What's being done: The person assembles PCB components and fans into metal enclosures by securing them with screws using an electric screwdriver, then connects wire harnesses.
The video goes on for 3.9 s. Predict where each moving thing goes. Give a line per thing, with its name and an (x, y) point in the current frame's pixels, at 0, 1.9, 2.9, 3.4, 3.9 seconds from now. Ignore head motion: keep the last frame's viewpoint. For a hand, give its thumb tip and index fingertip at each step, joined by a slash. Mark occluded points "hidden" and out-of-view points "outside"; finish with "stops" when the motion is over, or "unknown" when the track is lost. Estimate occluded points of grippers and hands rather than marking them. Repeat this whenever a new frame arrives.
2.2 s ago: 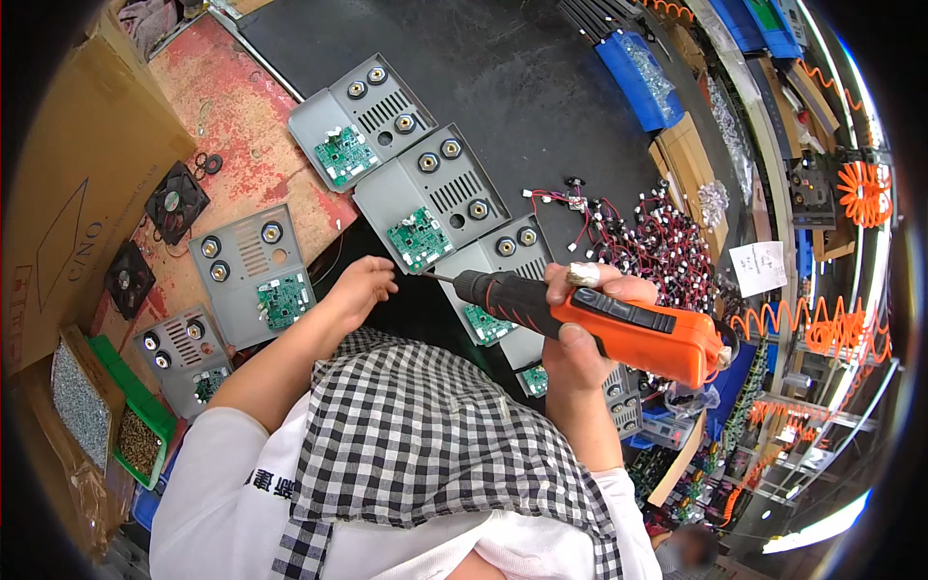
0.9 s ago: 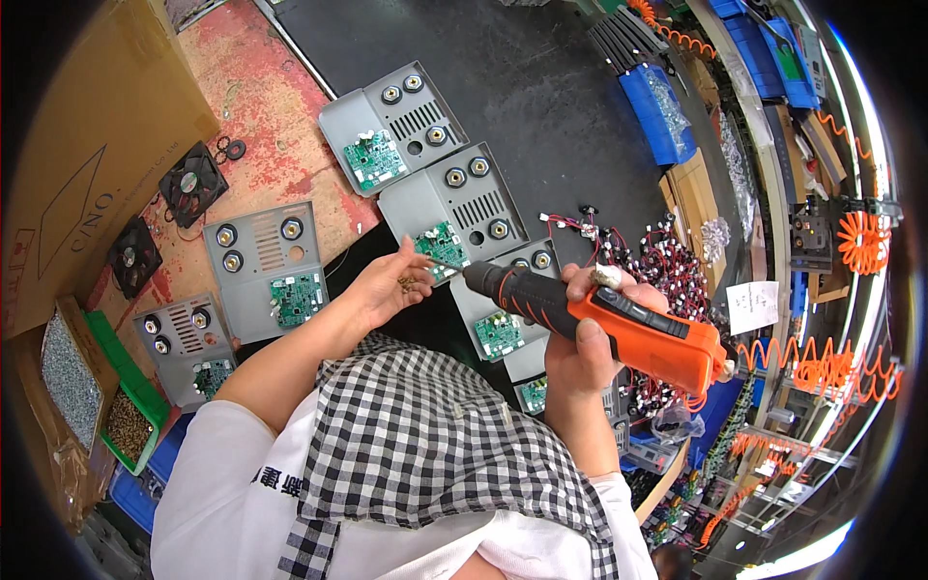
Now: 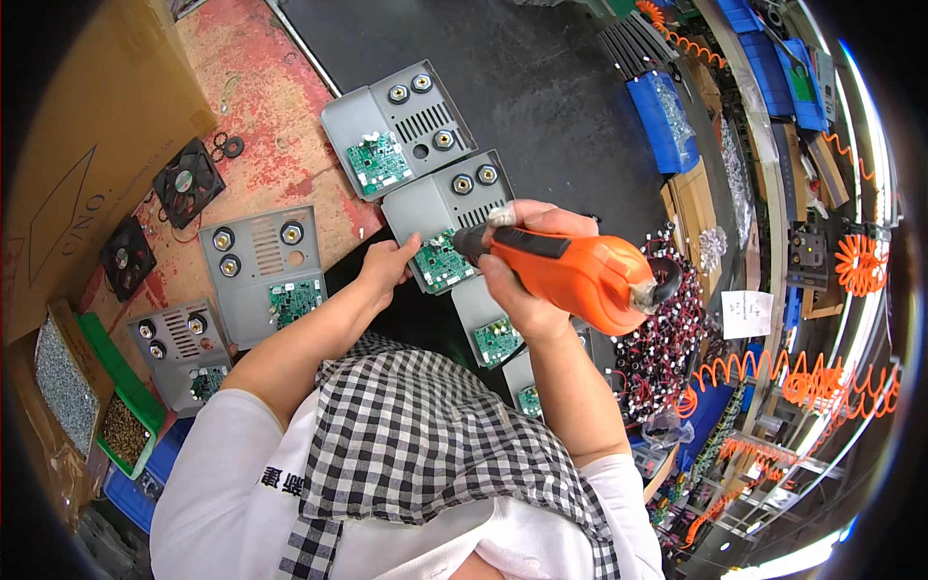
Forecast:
orange and black electric screwdriver: (558, 271) (592, 295) (544, 188) (519, 159) (504, 147)
left hand: (418, 234)/(413, 259) (381, 222)/(392, 223) (349, 150)/(339, 164) (371, 164)/(368, 167) (376, 164)/(375, 165)
right hand: (485, 261)/(536, 227) (598, 316)/(654, 260) (514, 182)/(582, 139) (490, 152)/(536, 117) (461, 147)/(519, 103)

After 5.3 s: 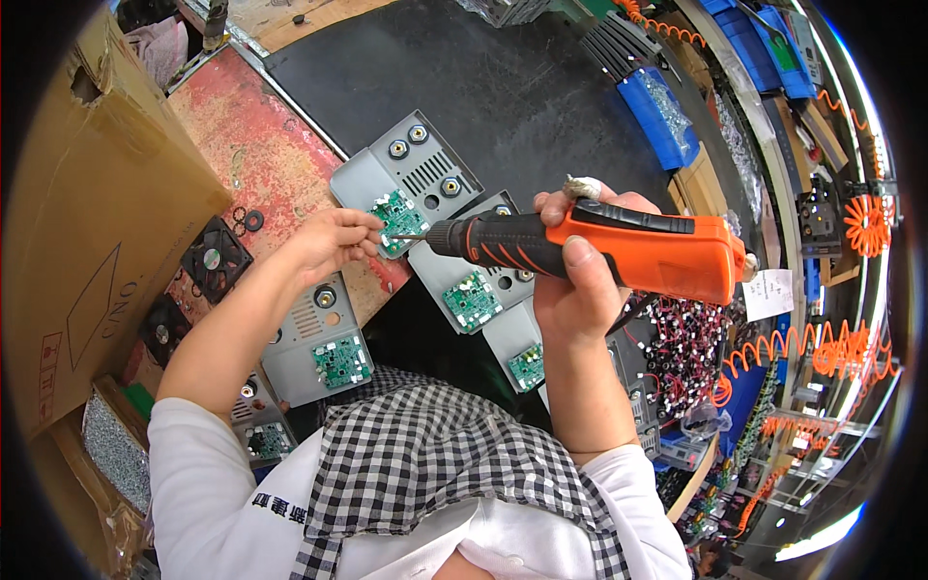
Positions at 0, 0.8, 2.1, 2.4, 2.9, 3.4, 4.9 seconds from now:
orange and black electric screwdriver: (594, 248) (582, 243) (454, 109) (420, 114) (606, 353) (594, 485) (482, 510)
handful of small brass screws: hidden (368, 246) hidden hidden hidden (400, 425) (358, 426)
left hand: (368, 227)/(376, 225) (383, 213)/(390, 224) (371, 205)/(363, 224) (371, 204)/(364, 224) (338, 215)/(344, 219) (394, 400)/(404, 406) (357, 397)/(366, 404)
right hand: (573, 251)/(624, 201) (585, 239)/(631, 194) (398, 134)/(415, 99) (366, 145)/(376, 109) (605, 357)/(680, 299) (601, 496)/(626, 457) (478, 525)/(509, 479)

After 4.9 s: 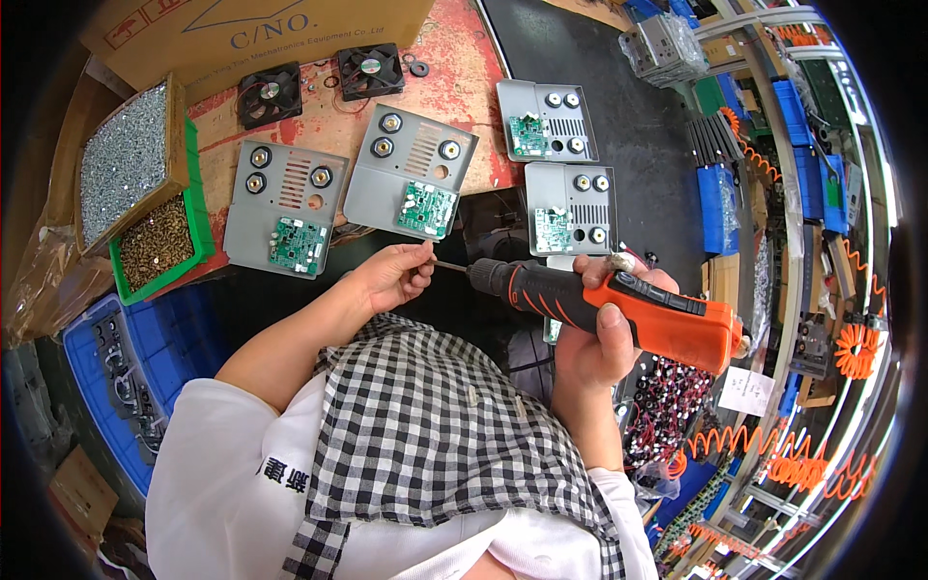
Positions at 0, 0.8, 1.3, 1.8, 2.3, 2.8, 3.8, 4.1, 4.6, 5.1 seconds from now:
orange and black electric screwdriver: (609, 307) (586, 259) (577, 268) (571, 241) (558, 270) (584, 272) (576, 252) (567, 241) (538, 189) (515, 179)
left hand: (428, 244)/(429, 259) (425, 223)/(428, 227) (422, 220)/(428, 229) (418, 216)/(427, 226) (416, 222)/(423, 232) (415, 236)/(427, 237) (407, 216)/(414, 231) stops
right hand: (611, 312)/(646, 273) (567, 248)/(613, 228) (535, 260)/(583, 235) (519, 239)/(561, 208) (503, 269)/(547, 234) (588, 285)/(627, 242) (580, 268)/(622, 223) (566, 253)/(612, 209) (503, 188)/(547, 152) (453, 180)/(487, 133)

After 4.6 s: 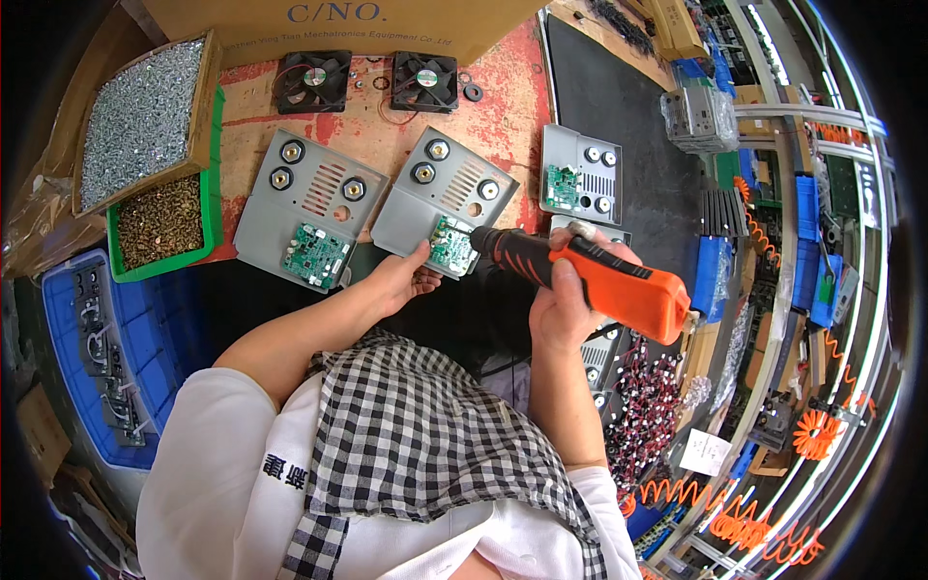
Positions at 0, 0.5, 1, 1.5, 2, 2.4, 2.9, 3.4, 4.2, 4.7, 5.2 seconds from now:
orange and black electric screwdriver: (587, 277) (573, 267) (611, 342) (575, 378) (540, 377) (509, 358) (519, 356) (519, 375) (476, 379) (457, 335) (448, 324)
left hand: (425, 241)/(436, 263) (423, 238)/(432, 256) (416, 262)/(423, 270) (379, 274)/(386, 282) (357, 278)/(367, 276) (325, 254)/(367, 264) (348, 285)/(365, 267) (337, 288)/(359, 274) (328, 298)/(345, 305) (320, 255)/(327, 255) (328, 254)/(328, 258)
right hand: (555, 267)/(605, 245) (510, 247)/(561, 217) (568, 345)/(634, 310) (574, 395)/(620, 336) (546, 403)/(591, 334) (502, 383)/(563, 312) (525, 381)/(574, 307) (527, 401)/(577, 328) (463, 407)/(522, 336) (427, 349)/(479, 285) (421, 339)/(463, 277)

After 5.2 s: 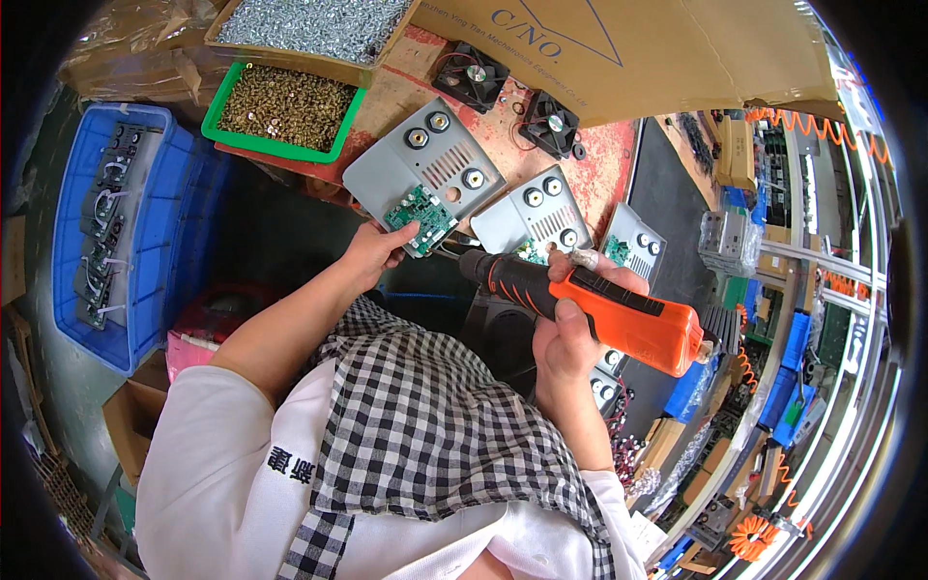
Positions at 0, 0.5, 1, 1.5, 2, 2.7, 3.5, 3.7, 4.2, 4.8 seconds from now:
orange and black electric screwdriver: (586, 303) (567, 312) (579, 322) (618, 338) (630, 344) (624, 274) (579, 200) (568, 189) (579, 150) (582, 214)
left hand: (418, 225)/(411, 230) (421, 226)/(415, 235) (416, 222)/(416, 224) (417, 254)/(428, 253) (424, 242)/(430, 242) (400, 224)/(409, 249) (402, 214)/(403, 222) (404, 210)/(403, 220) (402, 204)/(401, 213) (412, 256)/(392, 243)
right hand: (558, 309)/(609, 273) (497, 305)/(556, 271) (506, 322)/(566, 278) (610, 356)/(655, 317) (635, 366)/(677, 320) (616, 285)/(664, 245) (491, 199)/(550, 156) (477, 179)/(535, 136) (520, 154)/(553, 117) (518, 218)/(577, 183)

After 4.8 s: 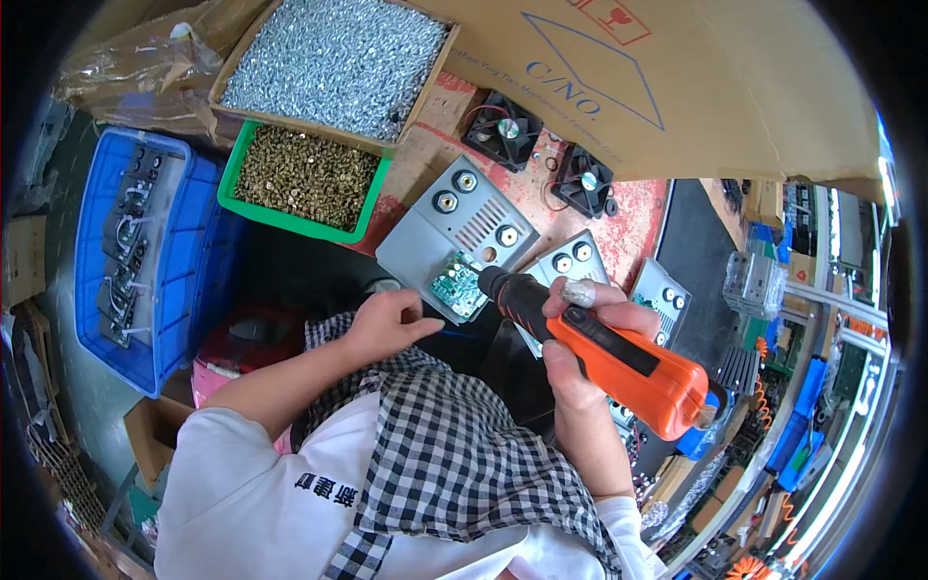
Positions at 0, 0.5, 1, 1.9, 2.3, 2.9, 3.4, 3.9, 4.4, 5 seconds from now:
orange and black electric screwdriver: (605, 349) (596, 334) (611, 310) (548, 339) (581, 351) (642, 526) (626, 565) outside outside (178, 503)
left hand: (437, 327)/(417, 310) (450, 292)/(458, 254) (449, 297)/(451, 255) (456, 291)/(459, 253) (459, 281)/(465, 247) (376, 157)/(368, 150) (532, 294)/(530, 280) (531, 496)/(536, 497) (470, 512)/(469, 513) (486, 477)/(485, 474)
right hand: (542, 347)/(605, 316) (536, 342)/(603, 303) (548, 308)/(610, 268) (455, 325)/(494, 268) (490, 358)/(551, 310) (622, 531)/(659, 511) (614, 559)/(635, 559) outside outside (184, 513)/(178, 501)

